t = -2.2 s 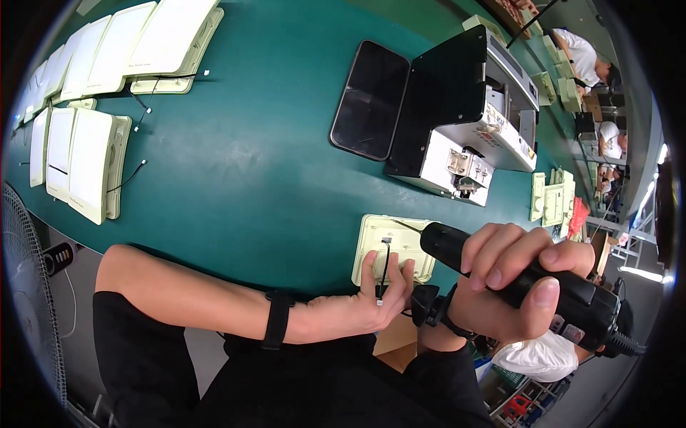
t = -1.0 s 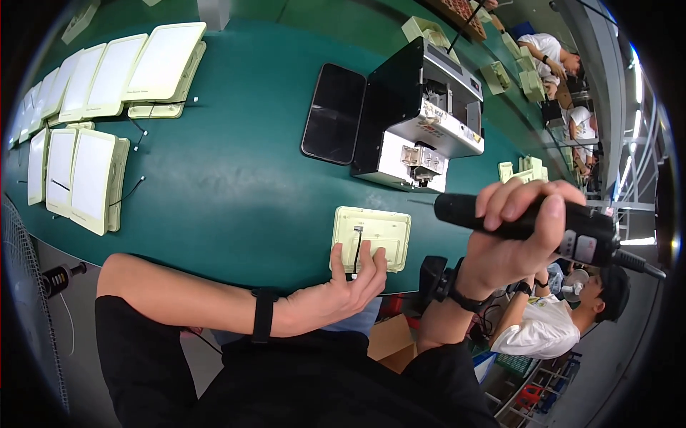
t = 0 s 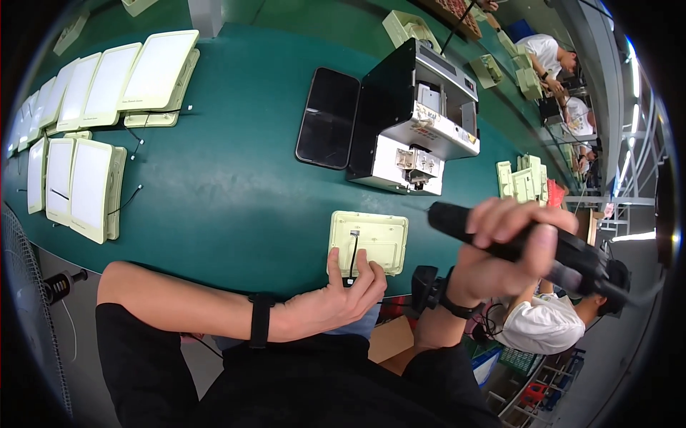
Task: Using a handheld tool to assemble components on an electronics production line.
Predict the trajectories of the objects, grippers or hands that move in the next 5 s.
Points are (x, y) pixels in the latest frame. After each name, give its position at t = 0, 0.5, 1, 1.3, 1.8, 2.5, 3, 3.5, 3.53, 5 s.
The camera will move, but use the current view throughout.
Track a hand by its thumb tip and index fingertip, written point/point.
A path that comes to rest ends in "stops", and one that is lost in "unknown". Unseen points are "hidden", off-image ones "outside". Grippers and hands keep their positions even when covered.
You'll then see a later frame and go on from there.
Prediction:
black electric screwdriver: (517, 243) (503, 253) (501, 258) (498, 262) (515, 244) (390, 295) (529, 245) (485, 312) (481, 307) (471, 319)
pale green plastic panel with wire: (368, 244) (367, 240) (372, 236) (370, 237) (367, 243) (360, 240) (370, 232) (373, 227) stops
left hand: (356, 291)/(363, 269) (353, 288)/(362, 267) (365, 286)/(374, 262) (355, 293)/(368, 265) (342, 296)/(363, 269) (332, 295)/(342, 268) (351, 298)/(369, 277) (354, 292)/(356, 276) (355, 291)/(356, 275) (337, 301)/(348, 279)
right hand: (552, 225)/(543, 215) (528, 233)/(522, 227) (516, 241)/(513, 238) (514, 245)/(512, 240) (552, 213)/(549, 198) (396, 283)/(404, 257) (573, 238)/(574, 226) (508, 306)/(512, 290) (502, 308)/(506, 292) (500, 313)/(509, 288)

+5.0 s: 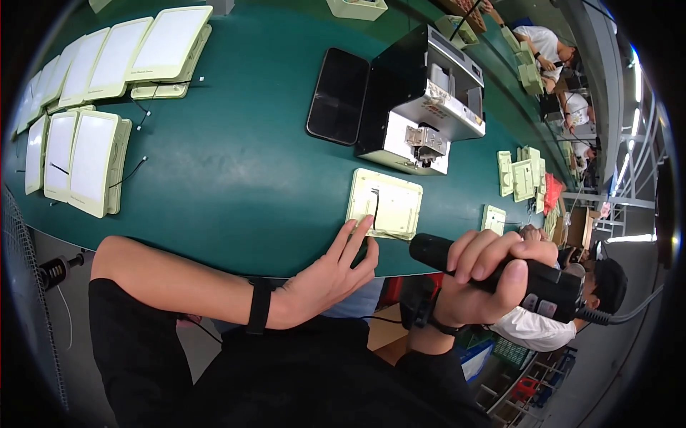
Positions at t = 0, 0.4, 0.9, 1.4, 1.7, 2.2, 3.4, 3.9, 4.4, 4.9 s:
black electric screwdriver: (497, 273) (471, 273) (474, 264) (474, 260) (486, 270) (585, 314) (561, 269) (567, 289) (552, 235) (546, 235)
pale green plastic panel with wire: (384, 204) (385, 205) (384, 204) (386, 202) (384, 205) (342, 222) (154, 169) stops
pale green plastic panel with wire: (493, 221) (493, 221) (493, 221) (493, 221) (493, 221) (493, 221) (493, 221) (425, 228) (387, 224) (381, 224)
left hand: (348, 276)/(359, 252) (352, 277)/(362, 251) (351, 274)/(361, 249) (354, 272)/(365, 247) (356, 277)/(369, 251) (375, 321)/(392, 290) (466, 328)/(495, 294) (452, 292)/(485, 258) (422, 264)/(441, 237) (416, 264)/(429, 236)
right hand: (525, 262)/(529, 242) (479, 261)/(484, 244) (492, 260)/(494, 242) (483, 254)/(486, 238) (485, 260)/(489, 244) (593, 305)/(590, 296) (568, 255)/(568, 258) (575, 281)/(575, 278) (554, 222)/(549, 220) (541, 221)/(541, 217)

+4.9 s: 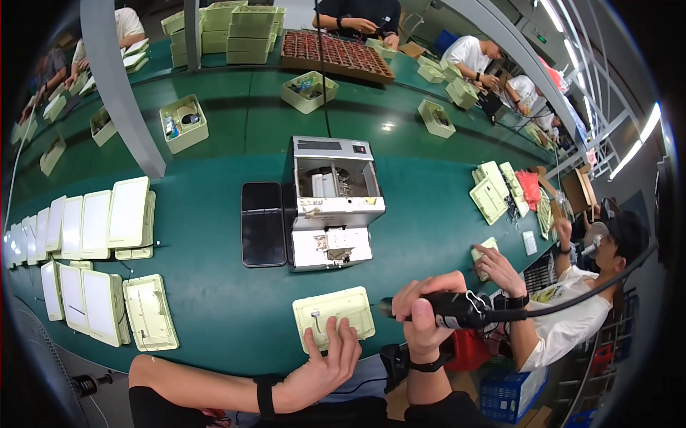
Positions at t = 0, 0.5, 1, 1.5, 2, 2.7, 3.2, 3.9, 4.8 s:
black electric screwdriver: (435, 308) (441, 307) (408, 344) (404, 353) (403, 339) (437, 356) (365, 281) (360, 268) (371, 267)
pale green plastic panel with wire: (333, 319) (327, 323) (325, 323) (326, 323) (325, 320) (331, 319) (333, 318) (326, 311) (304, 310)
left hand: (341, 355)/(345, 331) (327, 369)/(337, 344) (316, 373)/(328, 349) (315, 372)/(326, 349) (314, 363)/(330, 340) (318, 368)/(331, 343) (309, 366)/(322, 344) (319, 361)/(323, 343) (319, 343)/(327, 329)
right hand: (416, 301)/(429, 290) (429, 291)/(435, 286) (386, 329)/(404, 319) (390, 340)/(405, 329) (383, 327)/(401, 316) (435, 340)/(448, 327) (348, 246)/(360, 232) (316, 261)/(332, 251) (323, 263)/(333, 251)

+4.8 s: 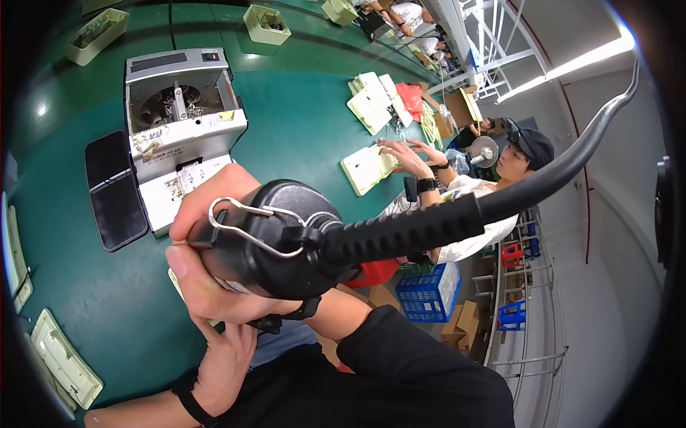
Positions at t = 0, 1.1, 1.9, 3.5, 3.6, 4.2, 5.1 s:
black electric screwdriver: (257, 242) (259, 230) (256, 232) (245, 231) (245, 231) (210, 351) outside
pale green plastic panel with wire: (198, 291) hidden hidden (213, 305) (213, 305) (186, 331) (231, 341)
left hand: (230, 337)/(231, 315) (234, 333)/(233, 313) (233, 333)/(235, 311) (234, 338)/(235, 312) (234, 339)/(235, 312) (226, 377)/(218, 358) (259, 384)/(253, 359)
right hand: (172, 261)/(181, 234) (178, 253)/(187, 226) (176, 255)/(181, 222) (163, 258)/(173, 225) (163, 258)/(173, 227) (147, 383)/(132, 329) outside

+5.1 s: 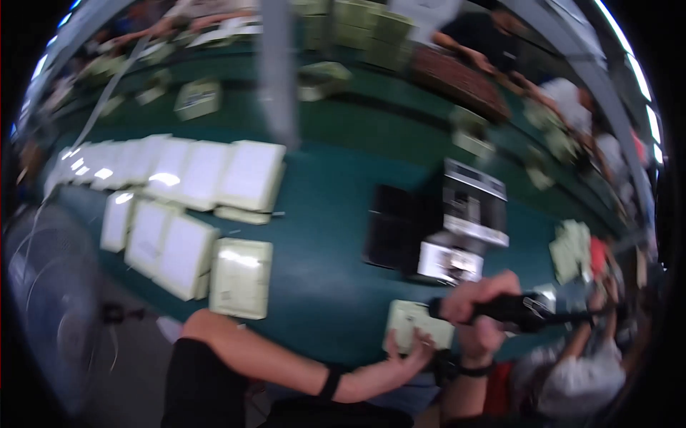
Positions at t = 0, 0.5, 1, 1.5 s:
black electric screwdriver: (491, 310) (535, 298) (510, 282) (497, 285)
pale green plastic panel with wire: (419, 326) (420, 315) (417, 313) (414, 312)
right hand: (478, 323)/(484, 291) (547, 296)/(541, 272) (520, 268)/(518, 255) (500, 276)/(500, 267)

